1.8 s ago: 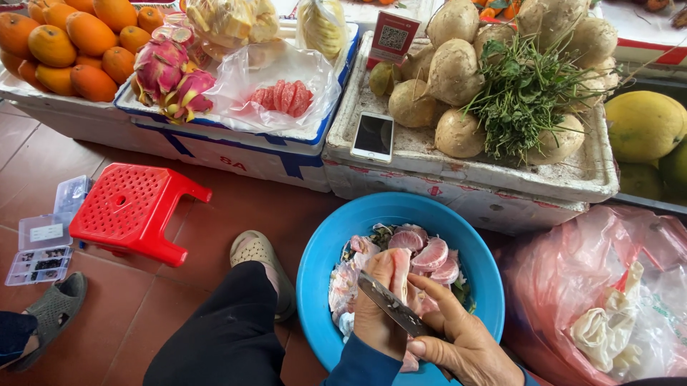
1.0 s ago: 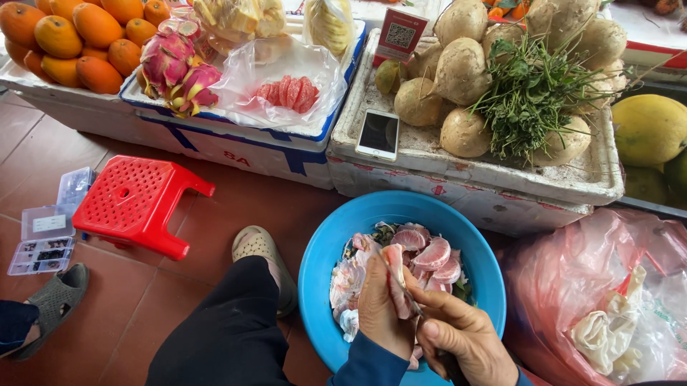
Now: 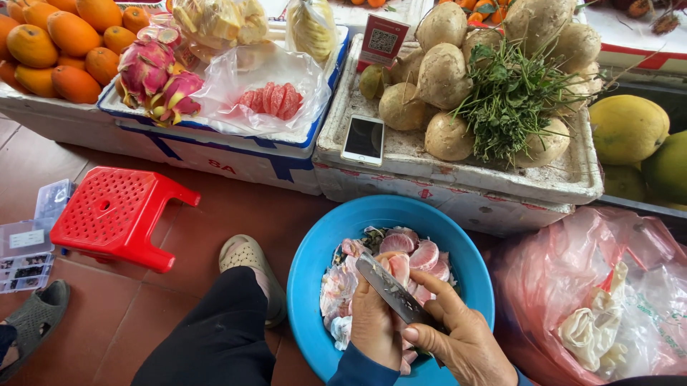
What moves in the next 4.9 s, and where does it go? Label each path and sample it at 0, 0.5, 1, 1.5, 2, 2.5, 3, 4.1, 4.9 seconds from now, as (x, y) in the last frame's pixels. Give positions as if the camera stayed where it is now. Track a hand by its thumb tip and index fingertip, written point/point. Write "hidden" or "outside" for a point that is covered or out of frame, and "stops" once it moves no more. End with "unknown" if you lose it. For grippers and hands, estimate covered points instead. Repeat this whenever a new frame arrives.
pink pomelo segment: (398, 279) (395, 284) (385, 287) (397, 305) (405, 301) (413, 326) (392, 293) (414, 287) (392, 283)
knife with reddish handle: (409, 308) (408, 304) (413, 312) (422, 311) (459, 302) (451, 345) stops
left hand: (395, 256)/(403, 260) (393, 254)/(403, 273) (384, 254)/(373, 313) (393, 262)/(403, 273) (400, 265)/(410, 266) (422, 285)/(446, 296) (380, 260)/(398, 269) (418, 275)/(423, 270) (368, 260)/(391, 260)
right hand: (406, 329)/(410, 275) (408, 331)/(416, 271) (415, 343)/(416, 279) (427, 334)/(414, 290) (474, 310)/(448, 277) (435, 273)/(429, 258) (419, 287)/(420, 280) (424, 280)/(423, 281) (416, 287)/(423, 295)

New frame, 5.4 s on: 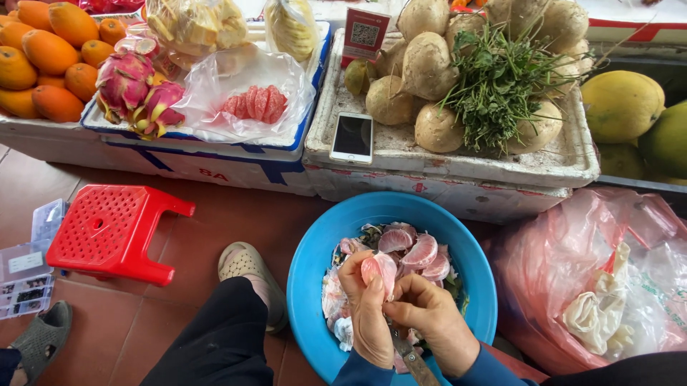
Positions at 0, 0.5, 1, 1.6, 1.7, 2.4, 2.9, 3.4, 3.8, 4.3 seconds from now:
pink pomelo segment: (377, 276) (376, 282) (373, 284) (392, 294) (383, 292) (388, 271) (397, 271) (402, 275) stops
left hand: (378, 281)/(372, 255) (379, 285)/(376, 262) (349, 262)/(369, 244) (396, 269)/(396, 270) (377, 264)/(383, 266) (373, 262)/(357, 266) (385, 267)/(378, 259) (392, 272)/(383, 264) stops
right hand: (384, 304)/(395, 303) (392, 306)/(401, 309) (398, 299)/(408, 289) (456, 250)/(457, 248) (448, 250)/(458, 251) (404, 275)/(409, 274) (423, 264)/(419, 259) (431, 268)/(425, 264) (426, 271)/(423, 269) (430, 270)/(426, 271)

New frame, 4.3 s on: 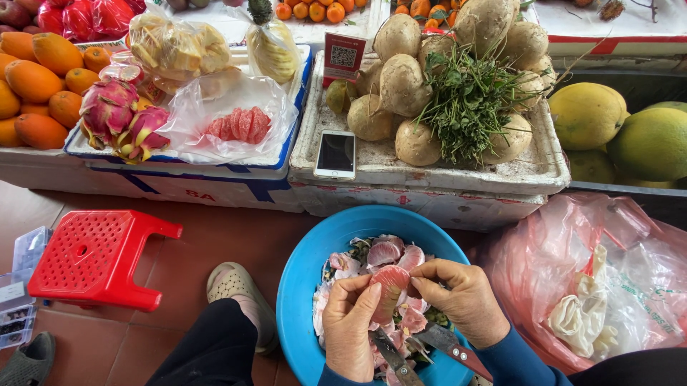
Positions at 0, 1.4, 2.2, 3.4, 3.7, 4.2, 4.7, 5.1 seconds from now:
pink pomelo segment: (389, 292) (391, 303) (352, 292) (368, 300) (336, 296) (342, 290) (372, 297) (375, 303)
left hand: (377, 285)/(372, 278) (375, 285)/(391, 282) (340, 278)/(341, 269) (360, 278)/(367, 275) (319, 268)/(334, 280) (331, 269)/(336, 263) (362, 278)/(366, 271) (367, 281)/(375, 280)
right hand: (413, 282)/(410, 282) (408, 291)/(414, 292) (372, 313)/(381, 314) (389, 294)/(390, 297) (411, 290)/(413, 288) (380, 328)/(363, 314) (379, 292)/(375, 284) (382, 295)/(380, 290)

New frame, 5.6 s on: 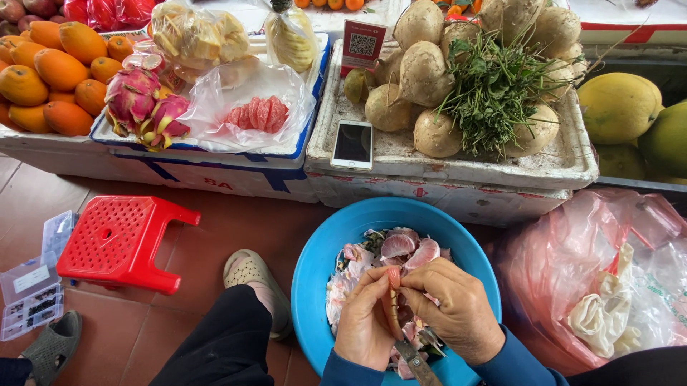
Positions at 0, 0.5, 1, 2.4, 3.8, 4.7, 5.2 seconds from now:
pink pomelo segment: (393, 297) (394, 301) (397, 302) (390, 288) (378, 279) stops
left hand: (387, 277)/(391, 269) (389, 279)/(397, 273) (391, 272)/(395, 275) (388, 272)/(390, 268) (385, 274)/(375, 266) (373, 270)/(367, 263) (367, 269)/(366, 260)
right hand: (400, 287)/(398, 282) (407, 290)/(402, 286) (404, 286)/(402, 281) (401, 292)/(402, 295) (404, 285)/(397, 272) (390, 290)/(396, 295) (390, 290)/(395, 300)

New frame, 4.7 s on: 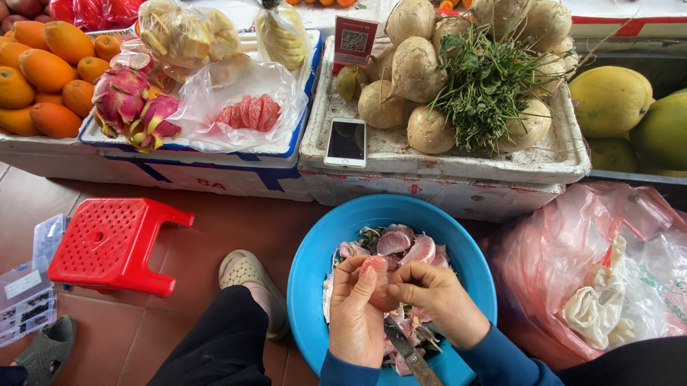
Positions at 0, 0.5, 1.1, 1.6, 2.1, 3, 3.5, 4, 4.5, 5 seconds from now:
pink pomelo segment: (377, 279) (375, 278) (373, 275) (372, 276) (371, 278) (366, 280) (372, 279) (360, 284) (354, 287) (354, 283)
knife with dark brown handle: (412, 356) (412, 356) (412, 356) (412, 356) (412, 356) (412, 356) (412, 356) (412, 356) (412, 356) (411, 331)
left hand: (370, 268)/(364, 260) (365, 266)/(363, 258) (368, 266)/(365, 257) (365, 272)/(361, 265) (361, 275)/(359, 268) (356, 270)/(353, 262) (361, 268)/(360, 256) (335, 261)/(353, 251) (318, 265)/(351, 253) (317, 257)/(347, 244)
right hand: (388, 287)/(394, 291) (388, 287)/(393, 297) (382, 296)/(394, 299) (384, 291)/(394, 293) (387, 288)/(393, 300) (385, 295)/(387, 297) (390, 293)/(396, 299) (410, 270)/(405, 262) (369, 310)/(371, 283) (410, 354)/(391, 316)

